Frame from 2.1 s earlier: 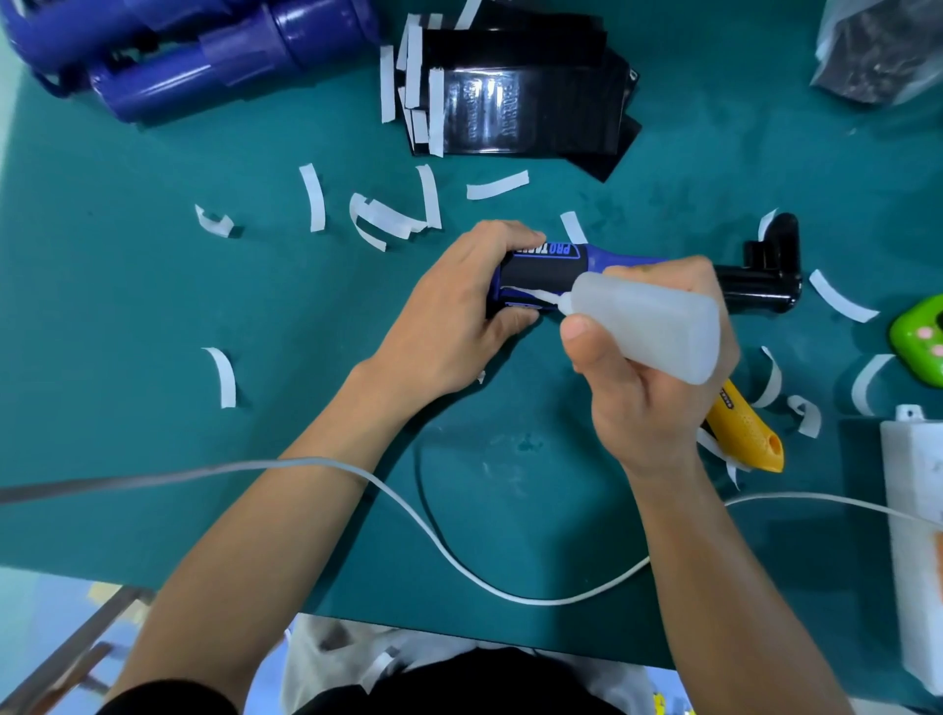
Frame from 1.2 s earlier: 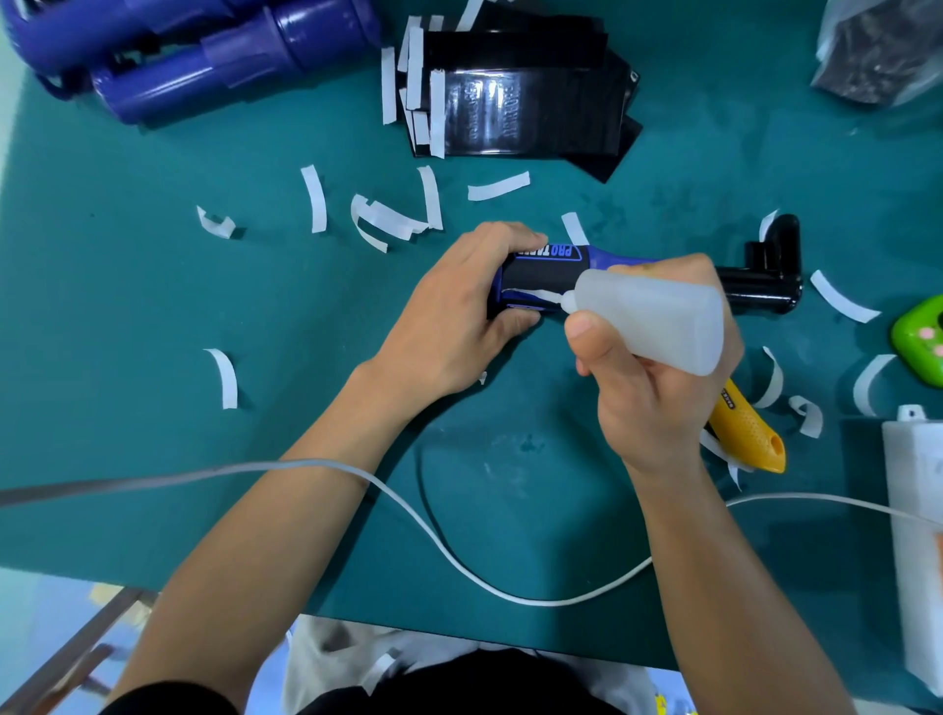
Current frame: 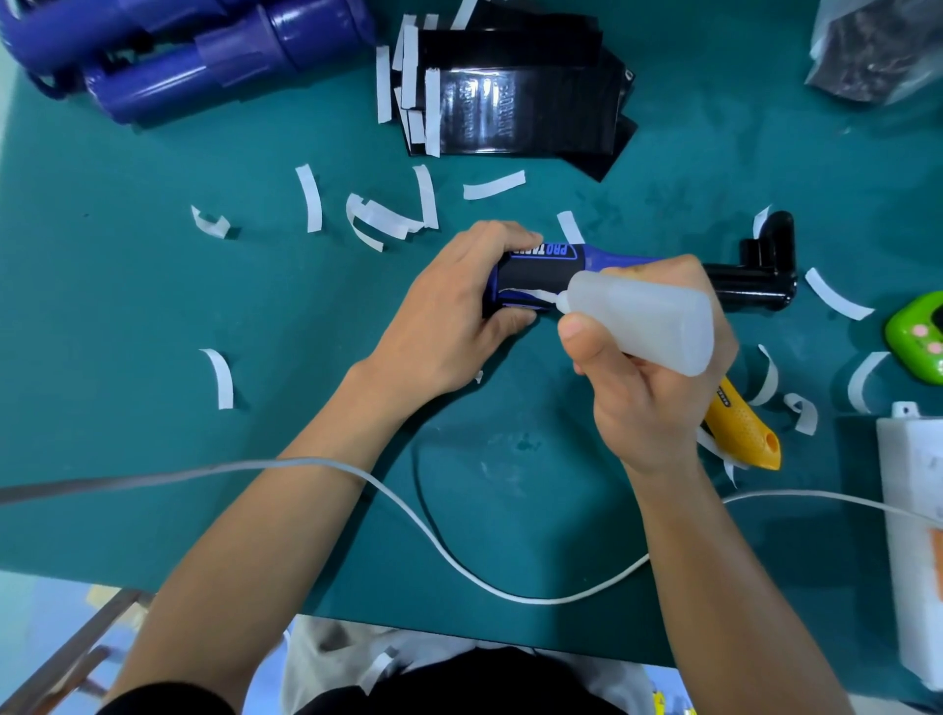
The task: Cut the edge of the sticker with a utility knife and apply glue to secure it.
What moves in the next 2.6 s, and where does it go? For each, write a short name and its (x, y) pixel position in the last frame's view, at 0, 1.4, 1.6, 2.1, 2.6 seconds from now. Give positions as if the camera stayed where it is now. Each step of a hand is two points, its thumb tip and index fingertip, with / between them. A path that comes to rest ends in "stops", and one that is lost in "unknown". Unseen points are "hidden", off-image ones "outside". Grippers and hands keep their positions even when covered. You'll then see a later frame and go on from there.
right hand: (572, 307)/(601, 295) (594, 299)/(604, 291) (575, 309)/(602, 298) (580, 306)/(602, 287) (586, 309)/(610, 293)

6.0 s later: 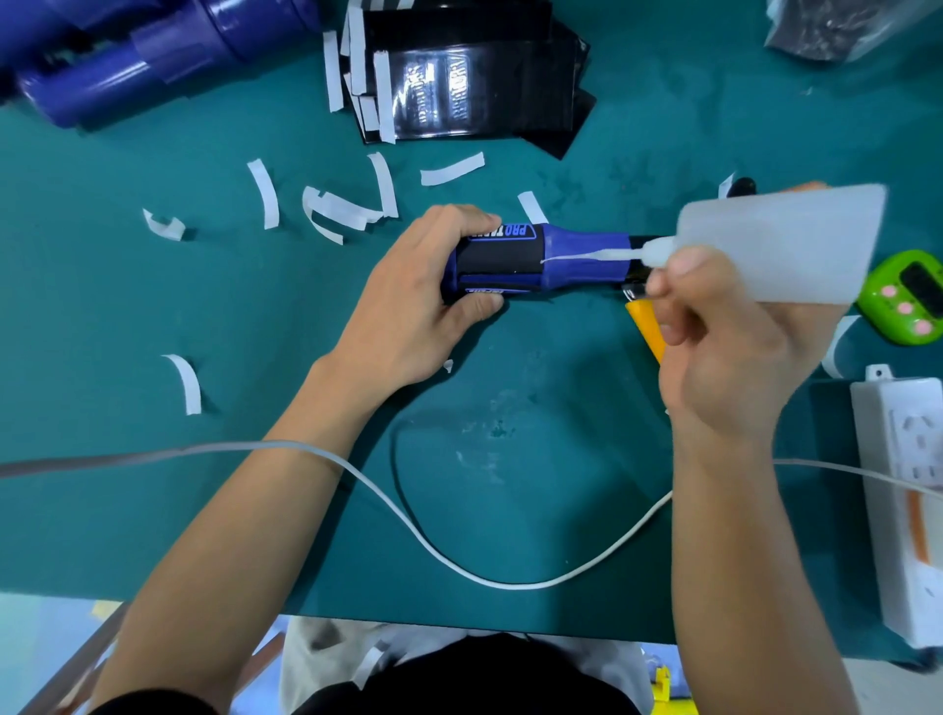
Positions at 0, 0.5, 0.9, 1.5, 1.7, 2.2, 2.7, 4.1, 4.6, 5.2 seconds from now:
translucent white glue bottle: (778, 246) hidden hidden hidden hidden (688, 89) stops

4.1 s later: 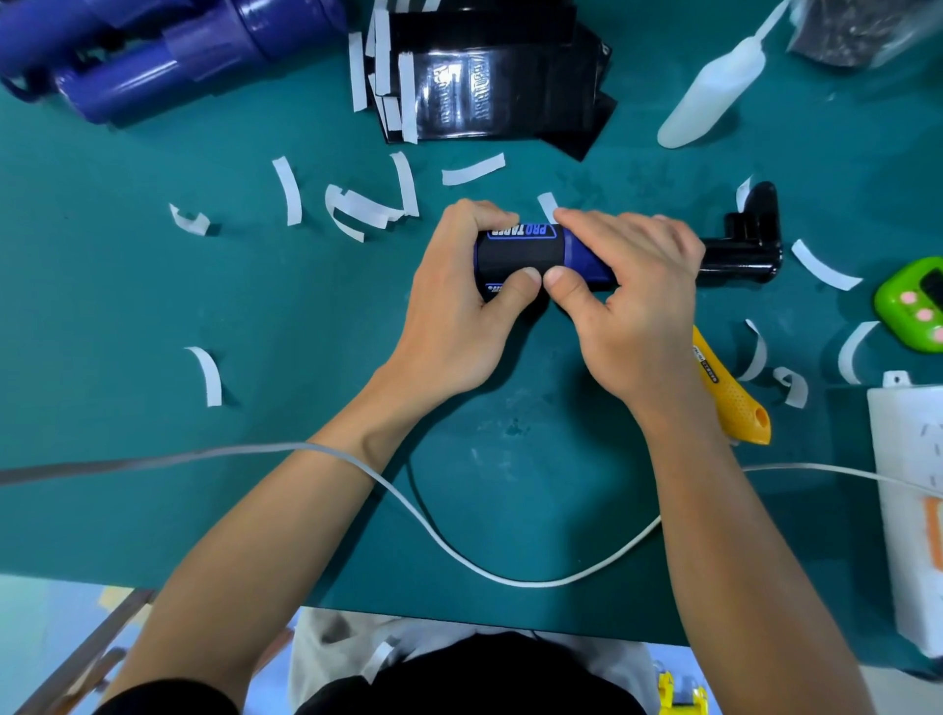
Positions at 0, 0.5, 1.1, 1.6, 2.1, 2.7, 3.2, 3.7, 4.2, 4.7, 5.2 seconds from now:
blue and black pump with ProTaper sticker: (592, 261) (594, 260) (593, 262) (593, 258) (591, 261) (590, 259) (588, 259) (584, 258) (582, 259) (580, 259) (572, 261)
left hand: (523, 272)/(509, 227) (522, 269)/(510, 228) (519, 268)/(510, 227) (521, 271)/(511, 228) (520, 271)/(512, 230) (506, 295)/(512, 221) (504, 280)/(507, 226) (496, 276)/(508, 223) (488, 279)/(510, 225) (474, 286)/(507, 227) (468, 313)/(507, 227)
right hand: (556, 265)/(566, 216) (558, 259)/(563, 216) (566, 252)/(566, 216) (582, 258)/(566, 216) (554, 267)/(563, 219) (555, 266)/(563, 216) (553, 263)/(562, 218) (548, 261)/(563, 219) (531, 258)/(558, 223) (531, 259)/(558, 225) (506, 267)/(553, 233)

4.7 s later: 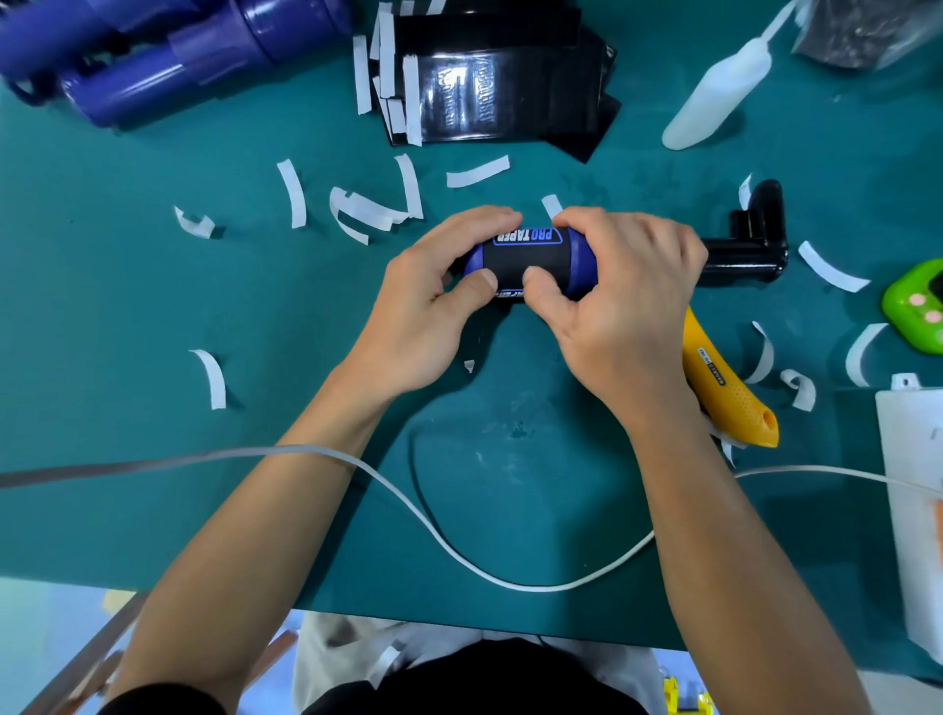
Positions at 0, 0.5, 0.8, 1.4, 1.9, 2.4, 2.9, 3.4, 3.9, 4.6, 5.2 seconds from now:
left hand: (479, 289)/(513, 230) (473, 316)/(512, 230) (482, 311)/(511, 228) (498, 254)/(506, 216) (492, 252)/(506, 220) (490, 256)/(511, 221) (510, 291)/(519, 226) (514, 265)/(520, 228) (499, 252)/(511, 224) (506, 320)/(528, 233) (511, 296)/(505, 218)
right hand: (537, 262)/(563, 228) (511, 270)/(559, 236) (569, 260)/(561, 210) (563, 247)/(555, 214) (522, 268)/(545, 221) (577, 256)/(570, 194) (550, 271)/(552, 212) (550, 265)/(547, 217) (554, 253)/(546, 216) (635, 277)/(602, 217) (617, 261)/(586, 212)

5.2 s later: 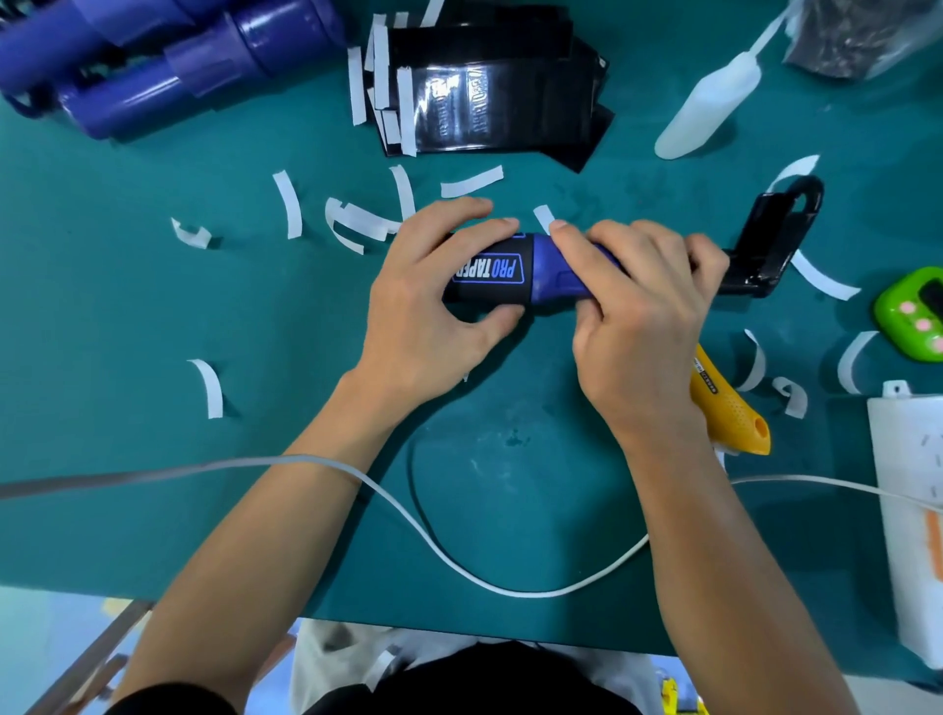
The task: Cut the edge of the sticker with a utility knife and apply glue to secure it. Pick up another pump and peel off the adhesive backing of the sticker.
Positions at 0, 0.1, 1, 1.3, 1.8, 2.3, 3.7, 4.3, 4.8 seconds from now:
blue and black pump with ProTaper sticker: (567, 271) (563, 272) (559, 275) (557, 281) (558, 281) (557, 278) outside outside hidden
left hand: (505, 305)/(498, 230) (506, 307)/(498, 229) (505, 302)/(505, 231) (507, 299)/(497, 215) (462, 299)/(487, 240) (462, 296)/(485, 238) outside outside (514, 217)/(561, 194)
right hand: (609, 271)/(578, 224) (609, 271)/(578, 224) (592, 292)/(569, 232) (590, 303)/(560, 239) (582, 298)/(554, 246) (581, 297)/(555, 240) unknown

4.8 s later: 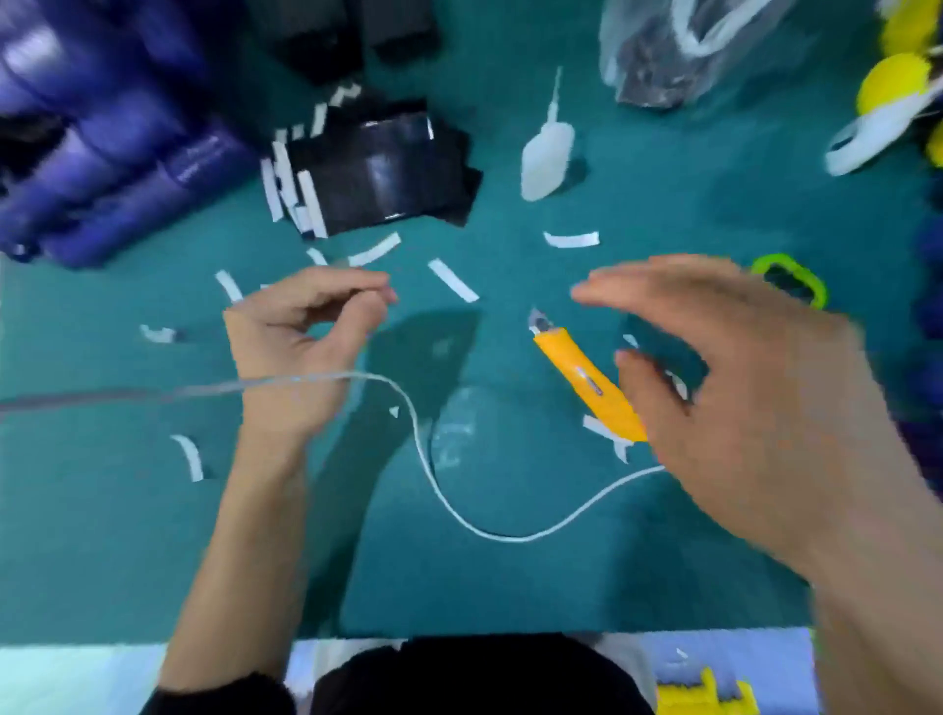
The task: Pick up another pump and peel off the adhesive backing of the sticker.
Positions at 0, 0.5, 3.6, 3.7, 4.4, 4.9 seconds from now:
yellow utility knife: (589, 382) (589, 382) (589, 382) (589, 382) (635, 281) (603, 290)
plain blue plastic pump: (147, 203) (160, 192) (451, 289) (448, 290) (449, 294) (447, 308)
left hand: (370, 293)/(386, 276) (143, 241)/(114, 202) (366, 330)/(353, 278) (365, 330)/(352, 277) (367, 335)/(351, 284) (378, 343)/(351, 303)
right hand: (643, 353)/(592, 295) (249, 156)/(217, 124) unknown

